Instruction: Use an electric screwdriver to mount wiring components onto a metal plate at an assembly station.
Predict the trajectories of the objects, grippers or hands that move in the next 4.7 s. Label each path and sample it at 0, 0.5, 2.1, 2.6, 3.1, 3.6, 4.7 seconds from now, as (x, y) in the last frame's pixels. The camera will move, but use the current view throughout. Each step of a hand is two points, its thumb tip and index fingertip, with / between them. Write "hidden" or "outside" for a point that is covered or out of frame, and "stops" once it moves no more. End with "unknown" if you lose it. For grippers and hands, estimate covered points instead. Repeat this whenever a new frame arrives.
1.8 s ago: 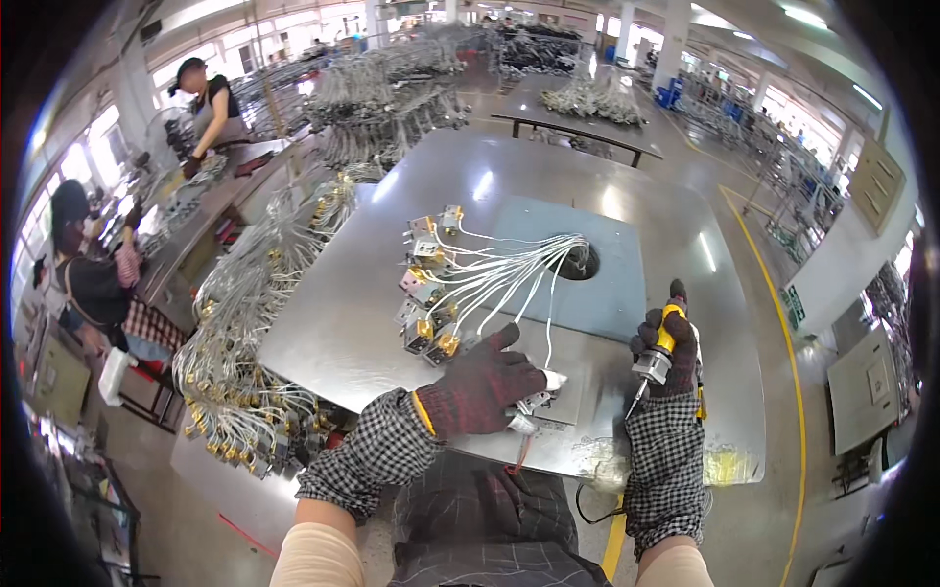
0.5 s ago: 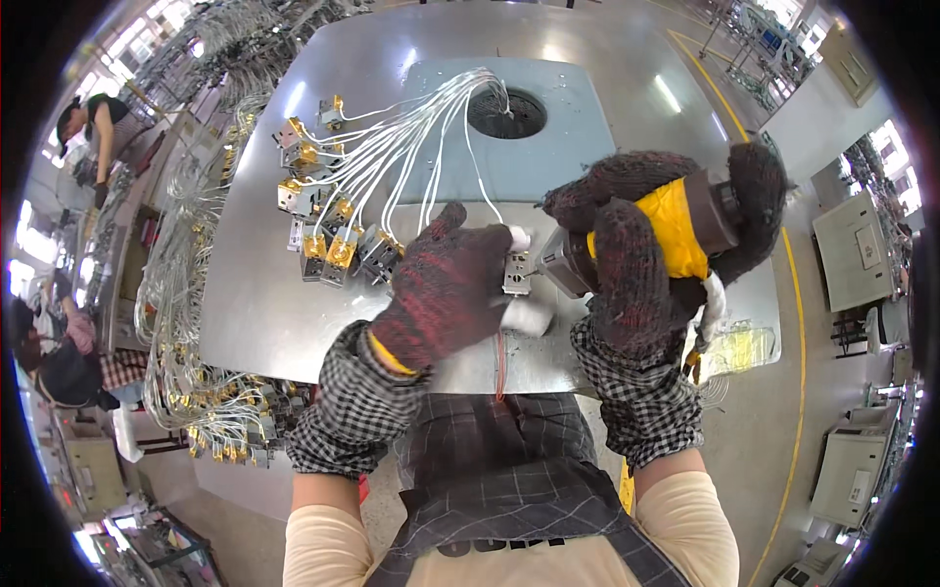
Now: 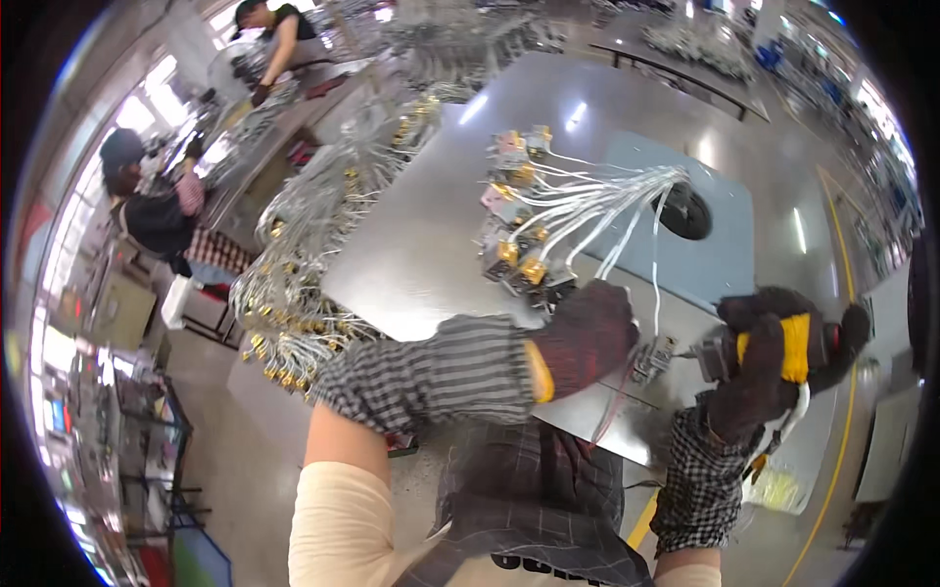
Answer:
yellow-taped electric screwdriver: (775, 348) (780, 340) (773, 347) (784, 347) (807, 348) (751, 307) (749, 300)
metal component with white wire: (562, 295) (650, 336) (634, 355) (628, 349) (645, 342) (634, 353) (635, 352)
left hand: (623, 334)/(625, 325) (608, 347)/(621, 323) (634, 383)/(650, 326) (633, 382)/(650, 320) (644, 375)/(656, 311) (626, 371)/(652, 318) (618, 375)/(637, 324)
right hand: (771, 310)/(835, 294) (780, 311)/(838, 287) (783, 334)/(826, 309) (791, 320)/(838, 302) (801, 321)/(832, 294) (741, 282)/(795, 249) (737, 278)/(783, 243)

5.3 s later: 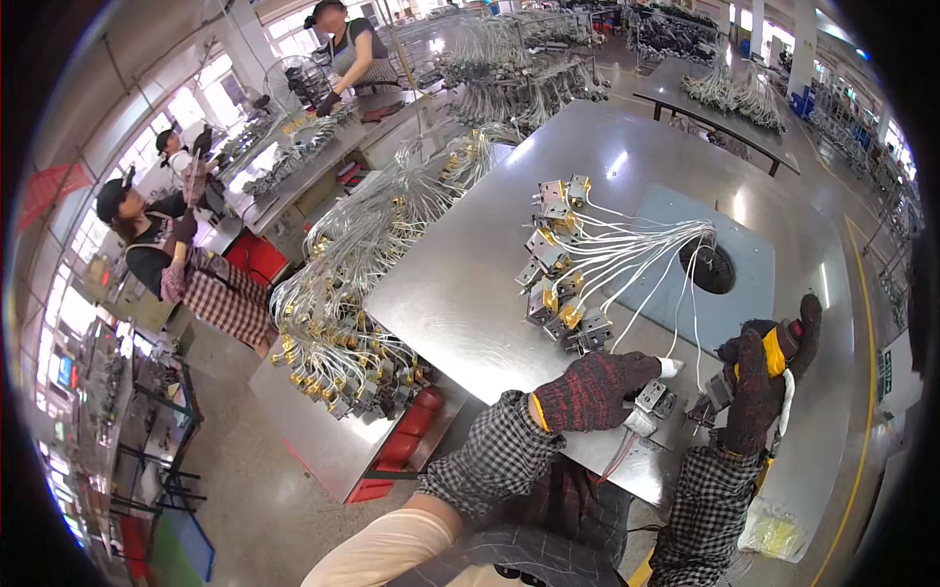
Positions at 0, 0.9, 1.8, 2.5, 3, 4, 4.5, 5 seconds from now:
yellow-taped electric screwdriver: (764, 357) (763, 357) (765, 356) (763, 355) (762, 352) (789, 326) (794, 390) (786, 400)
left hand: (644, 423)/(675, 362) (637, 421)/(657, 369) (651, 379)/(649, 360) (636, 423)/(671, 379) (638, 424)/(675, 380) (646, 408)/(659, 368) (668, 425)/(681, 376) (674, 428)/(680, 372)
right hand: (753, 334)/(800, 303) (755, 335)/(803, 305) (757, 335)/(804, 304) (749, 335)/(799, 301) (748, 333)/(800, 298) (778, 301)/(828, 267) (803, 368)/(868, 353) (780, 395)/(859, 374)

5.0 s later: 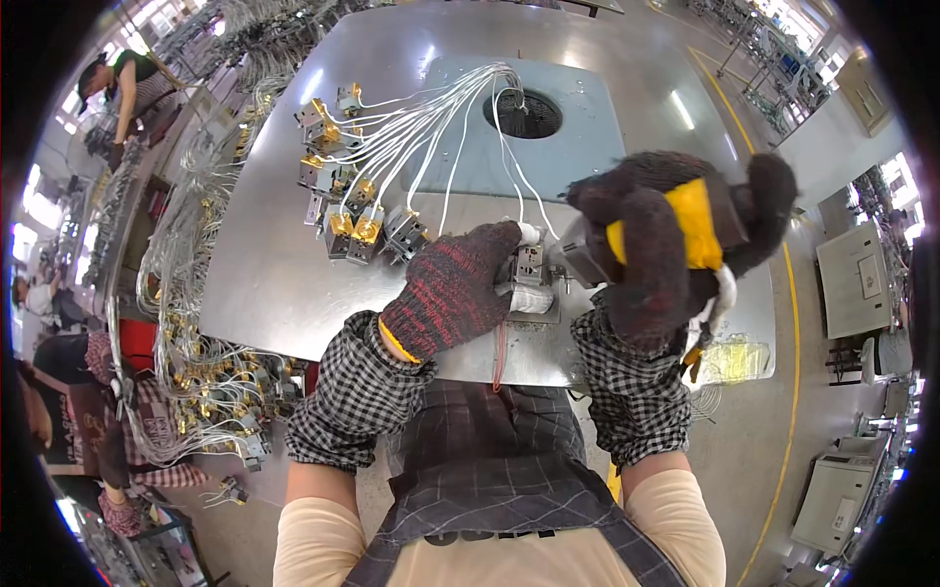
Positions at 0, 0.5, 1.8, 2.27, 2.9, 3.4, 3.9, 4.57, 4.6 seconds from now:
yellow-taped electric screwdriver: (668, 227) (657, 225) (659, 229) (669, 234) (672, 232) (714, 219) (660, 199) (657, 227) (657, 231)
metal component with white wire: (529, 264) (531, 265) (564, 285) stops
metal component with white wire: (407, 233) (407, 233) (448, 261) (507, 283) (514, 283) (541, 271) (533, 273) (525, 268) (525, 269)
left hand: (547, 301)/(526, 236) (545, 300)/(528, 237) (478, 295)/(474, 217) (514, 313)/(515, 248) (519, 315)/(514, 249) (558, 301)/(545, 229) (547, 303)/(540, 234) (544, 310)/(532, 238) (543, 310)/(530, 237)
right hand: (657, 224)/(772, 169) (675, 190)/(774, 142) (634, 212)/(652, 171) (745, 196)/(642, 184) (700, 220)/(641, 172) (708, 186)/(702, 158) (655, 170)/(715, 121) (642, 188)/(752, 142) (634, 190)/(749, 141)

